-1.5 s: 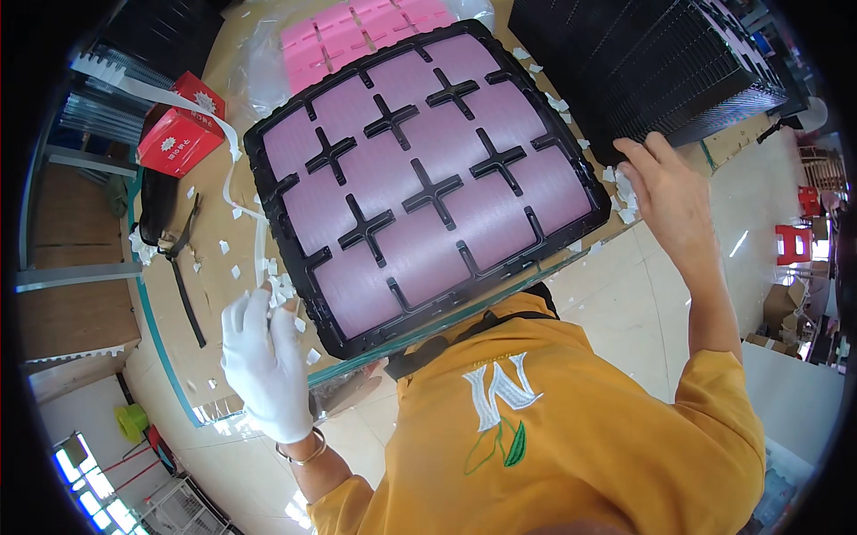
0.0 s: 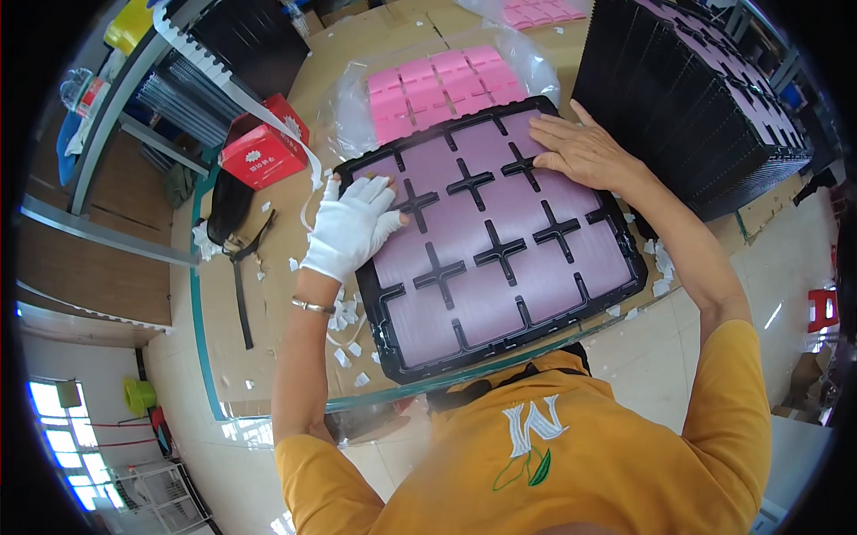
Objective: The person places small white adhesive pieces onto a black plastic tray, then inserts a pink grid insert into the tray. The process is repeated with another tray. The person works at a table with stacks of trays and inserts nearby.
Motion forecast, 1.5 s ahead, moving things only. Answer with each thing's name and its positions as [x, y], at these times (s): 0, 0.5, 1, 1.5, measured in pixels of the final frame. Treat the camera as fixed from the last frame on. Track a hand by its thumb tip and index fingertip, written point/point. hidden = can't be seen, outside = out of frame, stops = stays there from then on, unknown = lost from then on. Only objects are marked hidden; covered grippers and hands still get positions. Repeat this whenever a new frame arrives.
black plastic tray with pink insert: [485, 230] [485, 230] [490, 224] [648, 85]
left hand: [402, 218]/[384, 192] [324, 227]/[315, 213] [340, 273]/[344, 263] [325, 204]/[334, 175]
right hand: [533, 160]/[532, 129] [591, 154]/[592, 148] [596, 191]/[597, 200] [729, 87]/[719, 77]

